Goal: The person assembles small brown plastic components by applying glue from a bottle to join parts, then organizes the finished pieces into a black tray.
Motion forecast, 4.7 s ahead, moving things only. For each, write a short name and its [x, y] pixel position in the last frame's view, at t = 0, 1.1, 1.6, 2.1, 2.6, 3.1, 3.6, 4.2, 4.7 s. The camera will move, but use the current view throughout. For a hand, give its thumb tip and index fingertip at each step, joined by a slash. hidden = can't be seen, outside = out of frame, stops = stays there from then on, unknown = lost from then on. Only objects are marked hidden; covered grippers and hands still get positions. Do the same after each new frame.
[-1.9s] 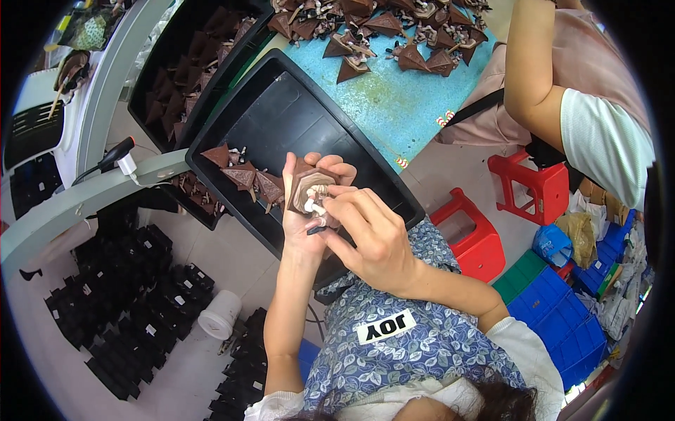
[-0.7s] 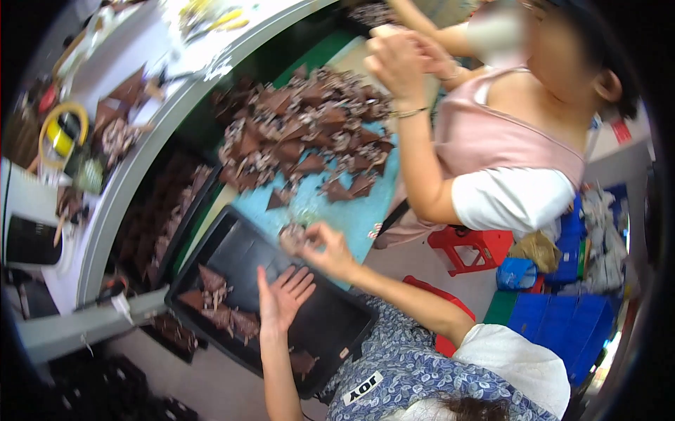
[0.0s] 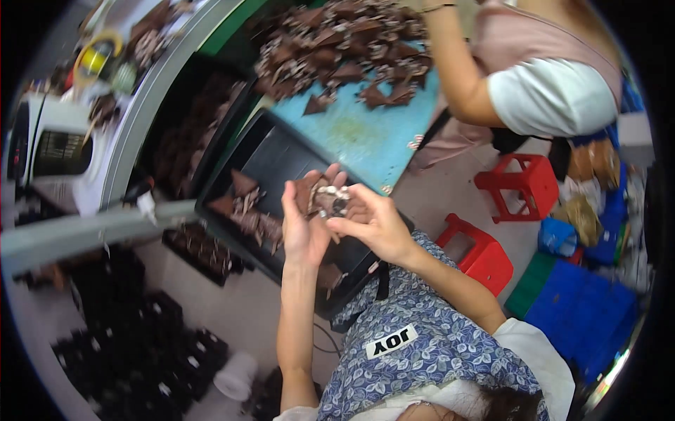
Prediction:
brown pyramid-base figurine: [320, 197] [279, 203] [273, 203] [268, 204] stops
brown pyramid-base figurine: [316, 104] [316, 104] [317, 113] [315, 197] [325, 225] [315, 228] [312, 225] [300, 225] [300, 225]
brown pyramid-base figurine: [371, 97] [371, 97] [371, 97] [371, 97] [371, 97] [371, 97] [376, 97] [334, 217] [315, 227]
left hand: [284, 183]/[317, 172] [275, 192]/[257, 188] [287, 189]/[272, 184] [285, 179]/[300, 177] [295, 208]/[317, 208] [318, 223]/[298, 209] [329, 239]/[329, 224] [334, 222]/[341, 206] [285, 227]/[316, 205]
right hand: [332, 224]/[333, 204] [360, 176]/[364, 167] [328, 106]/[330, 115] [334, 216]/[331, 198] [343, 237]/[344, 219] [331, 235]/[331, 220] [373, 102]/[386, 91] [354, 227]/[329, 212] [341, 229]/[338, 233]

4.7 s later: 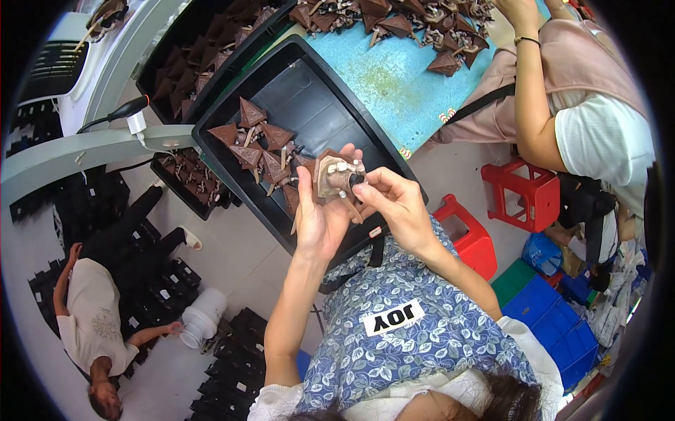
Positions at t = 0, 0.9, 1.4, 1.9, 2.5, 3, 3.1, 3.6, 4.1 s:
brown pyramid-base figurine: [335, 177] [345, 187] [365, 185] [371, 184] [366, 184] [333, 176] [313, 168] [279, 174] [194, 208]
left hand: [295, 168]/[337, 150] [305, 162]/[340, 159] [328, 152]/[360, 165] [333, 160]/[357, 164] [342, 161]/[358, 159] [311, 159]/[327, 148] [300, 154]/[308, 139] [283, 157]/[285, 146] [188, 200]/[188, 188]
right hand: [361, 185]/[354, 188] [349, 190]/[355, 199] [354, 206]/[371, 197] [351, 216]/[379, 202] [364, 176]/[379, 189] [369, 169]/[374, 176] [395, 187]/[402, 190] outside outside

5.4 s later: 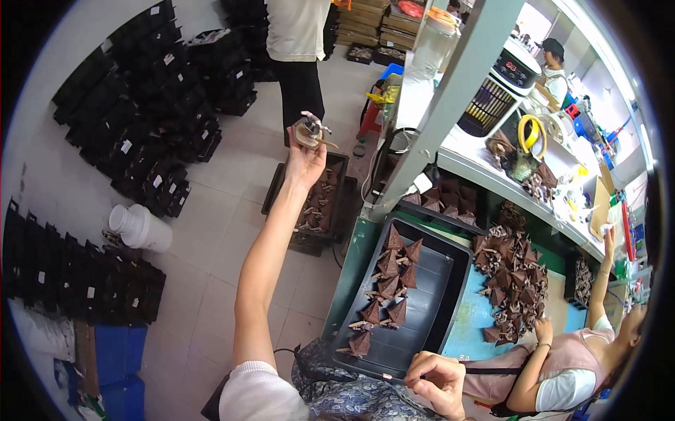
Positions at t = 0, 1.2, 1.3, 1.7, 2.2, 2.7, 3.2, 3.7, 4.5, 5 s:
brown pyramid-base figurine: [309, 132] [299, 89] [300, 88] [300, 82] [305, 81] [388, 80] [408, 91] hidden hidden hidden
brown pyramid-base figurine: hidden hidden hidden hidden hidden hidden hidden hidden [456, 320] [461, 337]
left hand: [288, 129]/[303, 125] [279, 89]/[296, 91] [280, 87]/[296, 89] [287, 81]/[294, 82] [304, 86]/[300, 84] [392, 90]/[378, 82] [412, 107]/[398, 95] [340, 220]/[329, 234] [463, 315]/[457, 301] [459, 309]/[463, 327]
right hand: [412, 383]/[411, 381] [407, 336]/[405, 342] unknown

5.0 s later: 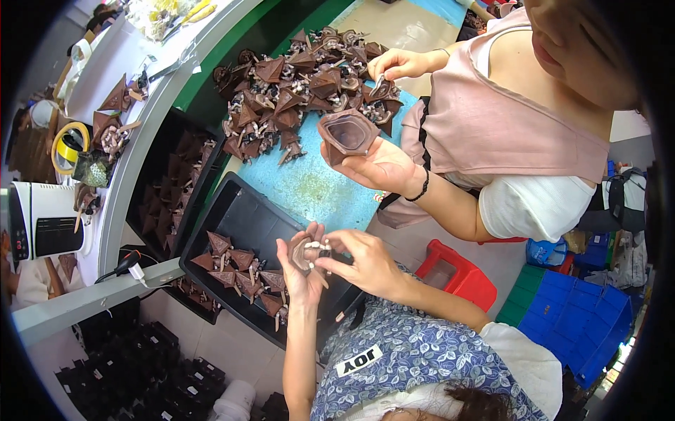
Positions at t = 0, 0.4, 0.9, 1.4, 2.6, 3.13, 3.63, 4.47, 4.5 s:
brown pyramid-base figurine: [308, 254] [312, 262] [326, 267] [316, 289] [302, 287] [311, 281] [318, 287] [299, 300] [301, 301]
left hand: [273, 241]/[303, 233] [272, 247]/[295, 240] [283, 258]/[300, 253] [288, 277]/[300, 274] [277, 260]/[295, 254] [292, 265]/[314, 250] [288, 272]/[311, 257] [317, 283]/[309, 282] [319, 288]/[305, 288]
right hand: [324, 259]/[327, 241] [325, 284]/[325, 250] [373, 196]/[383, 186] [366, 155]/[372, 136] [333, 279]/[322, 268] [328, 276]/[334, 269] [349, 293]/[338, 279] [348, 289]/[338, 268] [349, 288]/[341, 266]

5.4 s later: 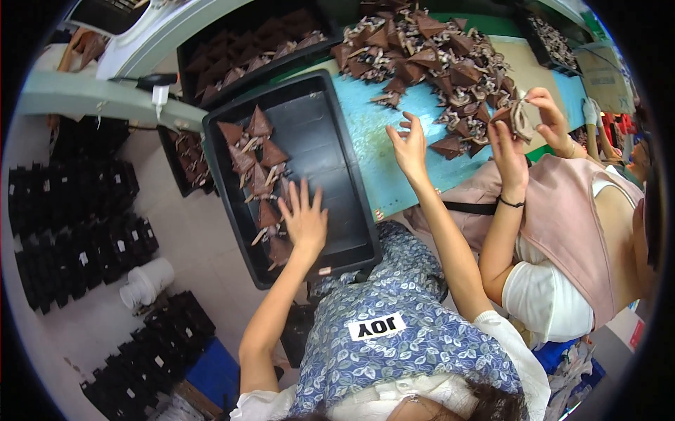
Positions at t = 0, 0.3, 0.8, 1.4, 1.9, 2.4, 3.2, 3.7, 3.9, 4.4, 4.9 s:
brown pyramid-base figurine: [392, 92] [404, 96] [372, 178] [346, 198] [355, 197] [281, 116] [290, 110] stops
brown pyramid-base figurine: hidden hidden [405, 91] [405, 91] [405, 91] [405, 91] [362, 166] [367, 195] [358, 202] [312, 146] [310, 144]
left hand: [325, 212]/[318, 187] [334, 219]/[326, 194] [352, 154]/[374, 161] [319, 168]/[349, 163] [324, 163]/[351, 175] [293, 95]/[281, 106] [336, 143]/[357, 142] [338, 162]/[367, 166] [332, 170]/[351, 171] [315, 132]/[298, 131] [321, 136]/[305, 113]
right hand: [385, 129]/[404, 117] [391, 103]/[413, 104] [362, 198]/[379, 162] [346, 226]/[366, 201] [366, 240]/[383, 216] [392, 187]/[402, 174] [378, 191]/[395, 166] [373, 229]/[381, 208] [360, 237]/[367, 214] [386, 221]/[388, 211] [354, 59]/[360, 43]

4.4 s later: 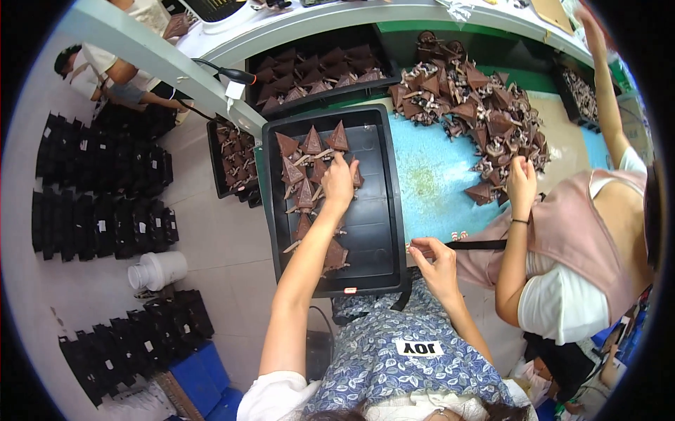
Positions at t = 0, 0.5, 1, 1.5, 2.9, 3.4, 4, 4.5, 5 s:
brown pyramid-base figurine: [399, 96] [398, 91] [406, 102] [420, 142] [393, 214] [346, 198] [355, 196] hidden hidden
brown pyramid-base figurine: hidden hidden hidden hidden [414, 126] [414, 126] [413, 178] [397, 203] [404, 226]
left hand: [355, 163]/[340, 160] [359, 167]/[348, 144] [378, 171]/[356, 144] [429, 154]/[418, 125] [377, 189]/[386, 197] [352, 194]/[335, 183] [404, 165]/[403, 165] [355, 183]/[386, 180] [359, 201]/[385, 200]
right hand: [412, 251]/[415, 242] [398, 100]/[405, 86] [408, 112]/[418, 94] [431, 147]/[442, 128] [406, 248]/[416, 231] [410, 149]/[428, 147] [404, 178]/[422, 164] [409, 220]/[427, 197] [407, 253]/[408, 226]

